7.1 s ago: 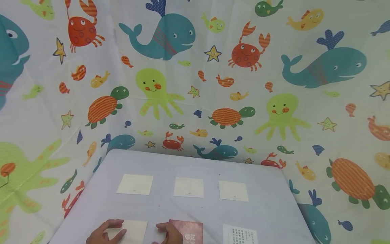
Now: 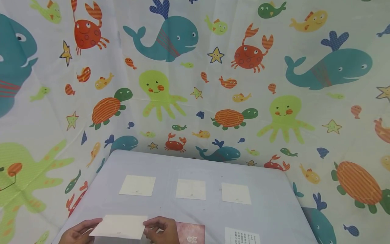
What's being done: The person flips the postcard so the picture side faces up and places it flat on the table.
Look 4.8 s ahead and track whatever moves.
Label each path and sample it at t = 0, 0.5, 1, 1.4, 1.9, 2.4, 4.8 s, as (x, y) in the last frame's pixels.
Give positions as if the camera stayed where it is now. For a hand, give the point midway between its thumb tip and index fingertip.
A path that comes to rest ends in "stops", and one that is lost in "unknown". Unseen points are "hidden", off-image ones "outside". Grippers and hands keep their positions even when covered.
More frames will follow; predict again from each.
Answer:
postcard with blue border and cream back: (120, 226) (125, 222) (125, 223) (124, 225) (126, 227) (127, 228) (128, 232)
left hand: (95, 227) (100, 223) (102, 224) (103, 225) (104, 230) (105, 231) (106, 237)

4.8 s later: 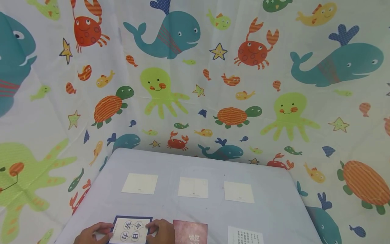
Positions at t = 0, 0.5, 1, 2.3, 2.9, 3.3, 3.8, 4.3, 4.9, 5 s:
right hand: (142, 234) (142, 234) (141, 233) (145, 215) (149, 204) (149, 202) (150, 196) (151, 191) (153, 187) (153, 187)

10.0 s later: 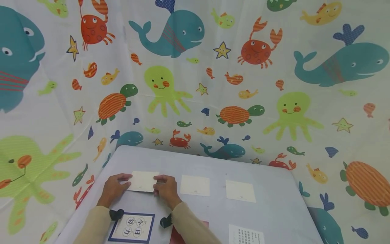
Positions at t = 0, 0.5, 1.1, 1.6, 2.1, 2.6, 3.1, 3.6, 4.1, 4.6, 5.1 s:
dark green postcard with cream back: (143, 182) (142, 181) (141, 179) (141, 174) (139, 173) (140, 172) (141, 172) (142, 174) (142, 175) stops
left hand: (126, 182) (123, 181) (121, 179) (122, 174) (120, 172) (120, 170) (122, 171) (122, 172) stops
right hand: (150, 184) (150, 183) (151, 182) (153, 178) (152, 177) (153, 176) (154, 175) (156, 173) (155, 175) (153, 177) (154, 178)

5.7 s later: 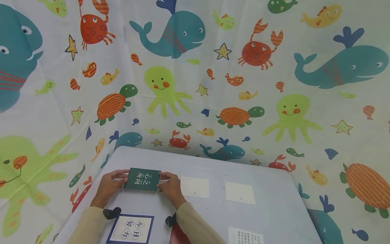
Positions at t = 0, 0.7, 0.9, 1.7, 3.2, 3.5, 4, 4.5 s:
left hand: (123, 176) (123, 177) (122, 178) (121, 180) (129, 175) (137, 175) (151, 175) (159, 178)
right hand: (153, 181) (153, 182) (152, 183) (151, 184) (160, 178) (166, 176) (176, 176) (185, 177)

